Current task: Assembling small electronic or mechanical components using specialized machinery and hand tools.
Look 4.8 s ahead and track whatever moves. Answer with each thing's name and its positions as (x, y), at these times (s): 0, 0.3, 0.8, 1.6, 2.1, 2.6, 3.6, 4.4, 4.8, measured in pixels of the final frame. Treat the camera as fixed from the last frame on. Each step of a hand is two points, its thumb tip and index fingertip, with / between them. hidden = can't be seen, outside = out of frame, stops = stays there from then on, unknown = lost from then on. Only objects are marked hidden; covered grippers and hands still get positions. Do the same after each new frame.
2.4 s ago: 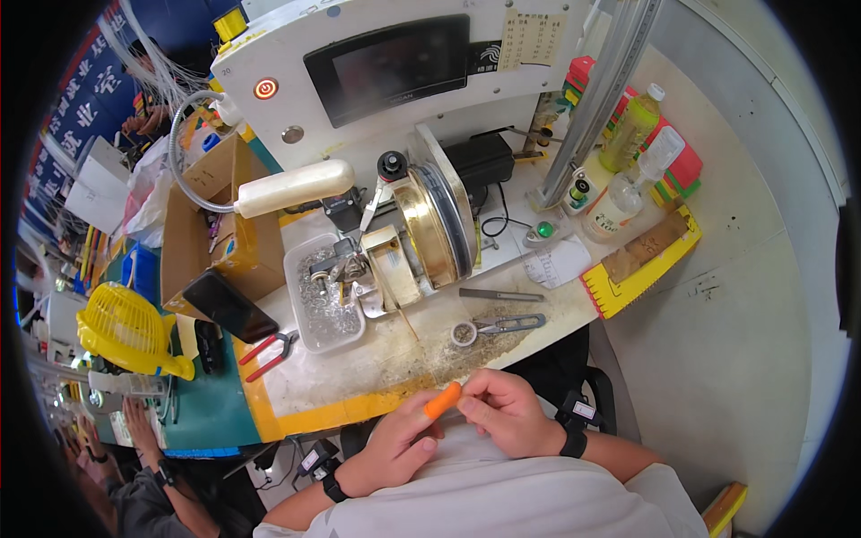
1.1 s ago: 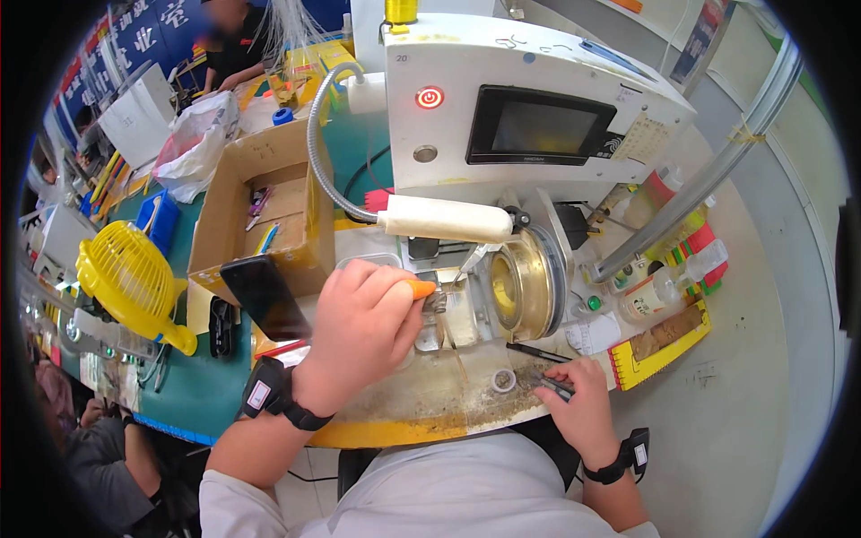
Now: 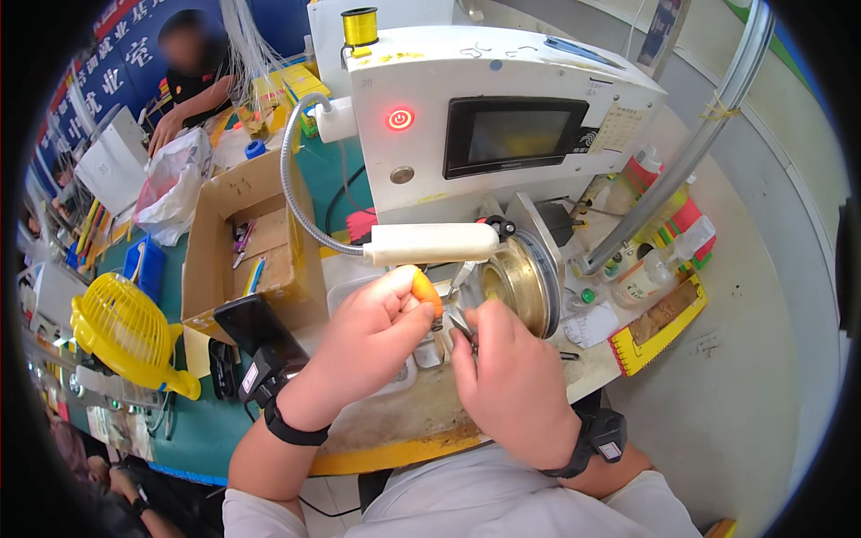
grey metal thread snips: (461, 327) (452, 324) (448, 319) (447, 318) (549, 376) (533, 370) stops
small white tape roll: (509, 385) (509, 385) (509, 385) (509, 385) (509, 385) (509, 385) (513, 414) (501, 439) (501, 441)
left hand: (429, 308)/(431, 311) (429, 309)/(434, 307) (427, 309)/(432, 307) (427, 300)/(429, 300) (235, 213)/(244, 207) (239, 244)/(226, 190) (475, 452)/(480, 424) (483, 450)/(475, 427) (483, 455)/(473, 430)
right hand: (457, 340)/(476, 331) (453, 338)/(469, 333) (452, 340)/(470, 338) (450, 339)/(469, 338) (529, 374)/(542, 363) (524, 368)/(529, 360) (507, 431)/(517, 417) (492, 451)/(501, 440) (495, 449)/(498, 441)

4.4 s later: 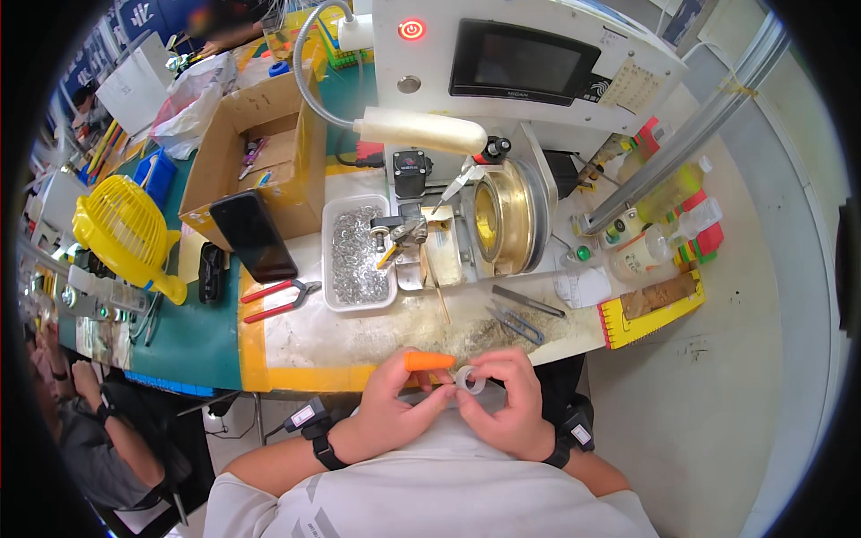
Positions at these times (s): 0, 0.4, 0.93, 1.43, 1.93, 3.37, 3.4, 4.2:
left hand: (450, 392)/(446, 364) (449, 397)/(444, 366) (431, 401)/(448, 325) (447, 422)/(458, 332) (433, 405)/(452, 326) (464, 450)/(489, 364) (463, 449)/(490, 364) (458, 444)/(489, 368)
right hand: (459, 394)/(470, 382) (463, 393)/(466, 383) (477, 379)/(482, 371) (483, 372)/(489, 362) (481, 371)/(489, 364) (493, 370)/(491, 364) stops

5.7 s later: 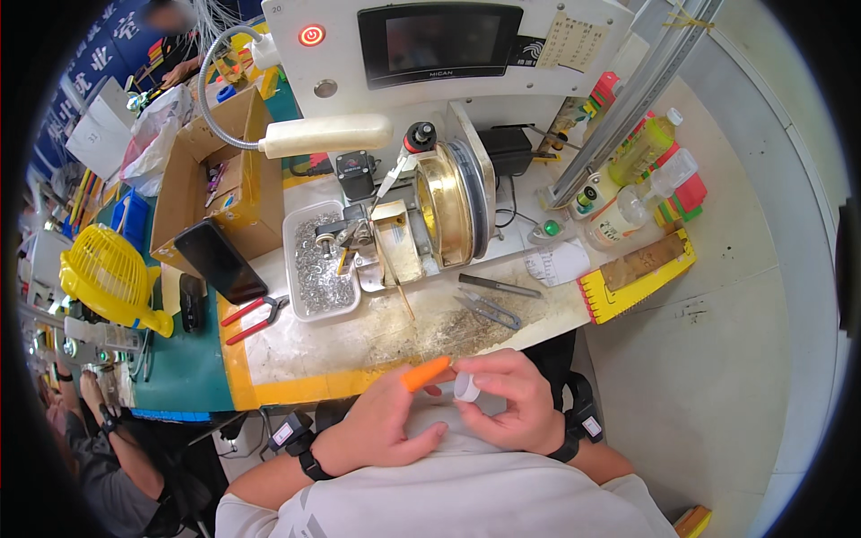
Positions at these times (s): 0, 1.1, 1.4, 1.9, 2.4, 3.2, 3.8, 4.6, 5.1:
small white tape roll: (467, 387) (459, 386) (453, 370) (447, 365) (443, 382) (459, 405) (460, 365) (449, 387) hidden
left hand: (443, 432)/(446, 361) (430, 419)/(438, 359) (435, 432)/(439, 366) (438, 451)/(453, 383) (438, 460)/(467, 408) (428, 427)/(449, 395) (439, 450)/(467, 408) (436, 432)/(436, 366) (435, 425)/(443, 371)
right hand: (460, 399)/(476, 371) (461, 385)/(452, 367) (452, 380)/(439, 362) (469, 372)/(444, 342) (448, 375)/(444, 375) (452, 389)/(443, 393) (466, 361)/(455, 349) (454, 408)/(455, 372) (463, 372)/(449, 359)

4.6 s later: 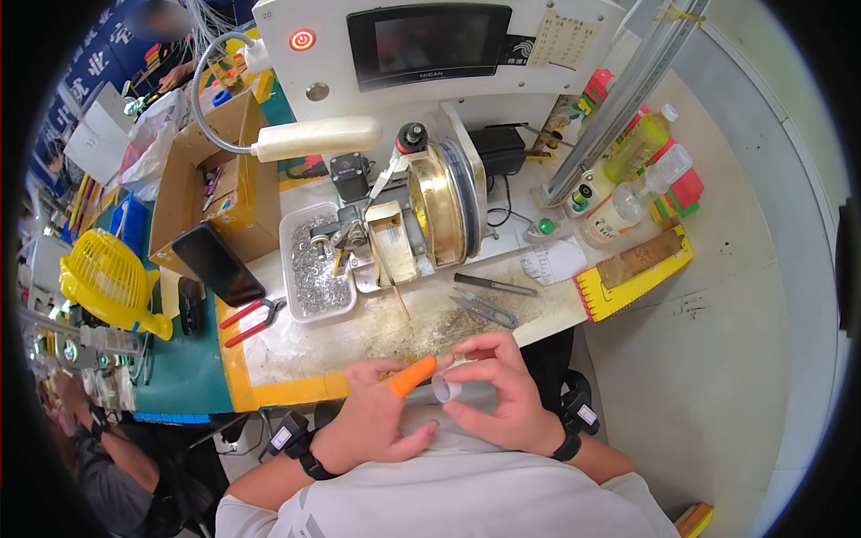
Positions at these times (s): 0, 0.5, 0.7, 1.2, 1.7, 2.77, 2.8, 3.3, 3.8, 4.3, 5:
small white tape roll: (445, 386) hidden hidden hidden hidden hidden hidden hidden (432, 388) (490, 351) (557, 302)
left hand: (434, 432)/(433, 366) (433, 424)/(440, 371) (432, 425)/(440, 373) (424, 425)/(429, 368) (414, 385)/(408, 363) (414, 404)/(421, 362) (414, 405)/(421, 362) (425, 422)/(420, 356) (453, 435)/(474, 434) (433, 409)/(446, 399) (437, 409)/(453, 397)
right hand: (450, 407)/(451, 372) (459, 371)/(445, 358) (448, 373)/(436, 364) (443, 376)/(429, 368) (425, 384)/(417, 377) (440, 376)/(426, 383) (439, 376)/(426, 383) (436, 374)/(419, 371) (421, 368)/(410, 376) (513, 342)/(510, 324) (550, 310)/(579, 260)

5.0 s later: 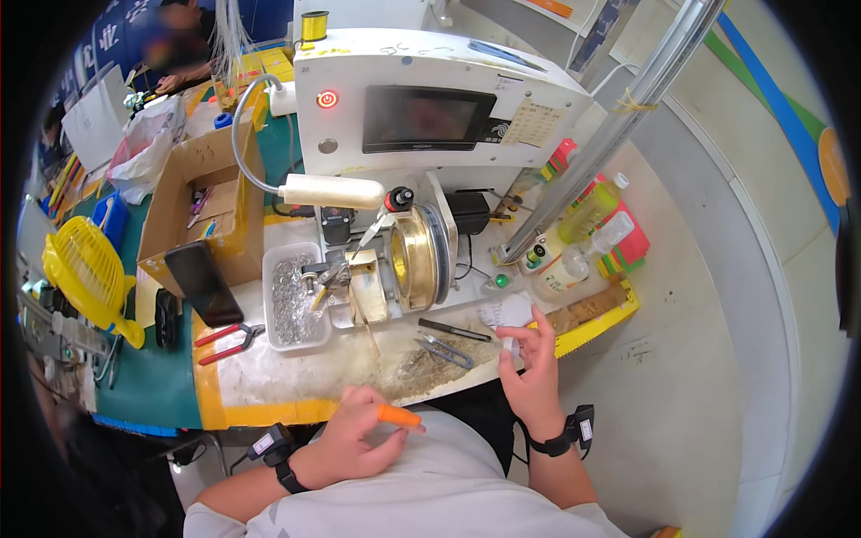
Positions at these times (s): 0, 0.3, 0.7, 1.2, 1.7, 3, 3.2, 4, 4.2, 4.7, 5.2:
small white tape roll: (510, 346) (539, 346) (534, 309) (519, 312) stops
left hand: (402, 436)/(417, 425) (403, 437)/(419, 424) (402, 437)/(417, 423) (354, 402)/(375, 383) (323, 295)/(328, 267) (331, 308)/(340, 270) (326, 307)/(336, 270) (348, 322)/(341, 316) (344, 325)/(340, 319) (350, 335)/(352, 327) (358, 338)/(360, 328)
right hand: (504, 353)/(530, 310) (523, 343)/(542, 310) (526, 313)/(537, 286) (495, 342)/(505, 322) (442, 355)/(448, 342) (357, 273)/(352, 273) (357, 274)/(352, 276) (365, 316)/(360, 313) (359, 316)/(355, 313) (403, 366)/(405, 347) (390, 329)/(385, 314)

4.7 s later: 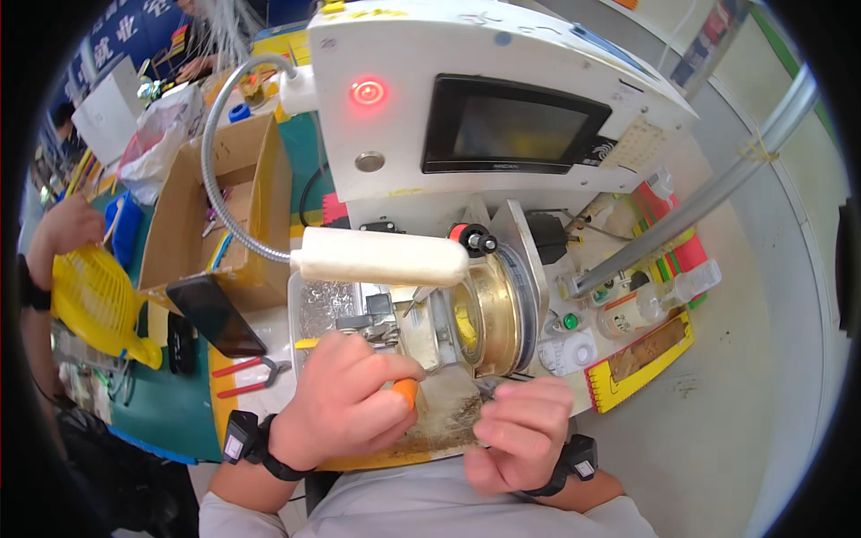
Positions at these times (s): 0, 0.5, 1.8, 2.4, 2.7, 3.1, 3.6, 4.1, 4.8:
glue bottle with needle tip: hidden hidden (752, 336) (550, 450) (541, 440) (536, 438) (537, 436) (534, 431) (542, 431)
left hand: (397, 393)/(401, 395) (406, 397)/(411, 397) (428, 410)/(428, 396) (427, 420)/(427, 404) (428, 429)/(433, 397) (431, 433)/(438, 397) (432, 435)/(435, 405) stops
right hand: (459, 437)/(467, 428) (446, 392)/(442, 381) (756, 342)/(757, 307) (541, 499)/(588, 429) (533, 484)/(578, 422) (531, 479)/(576, 417) (533, 474)/(577, 415) (532, 469)/(574, 408) (544, 469)/(581, 402)

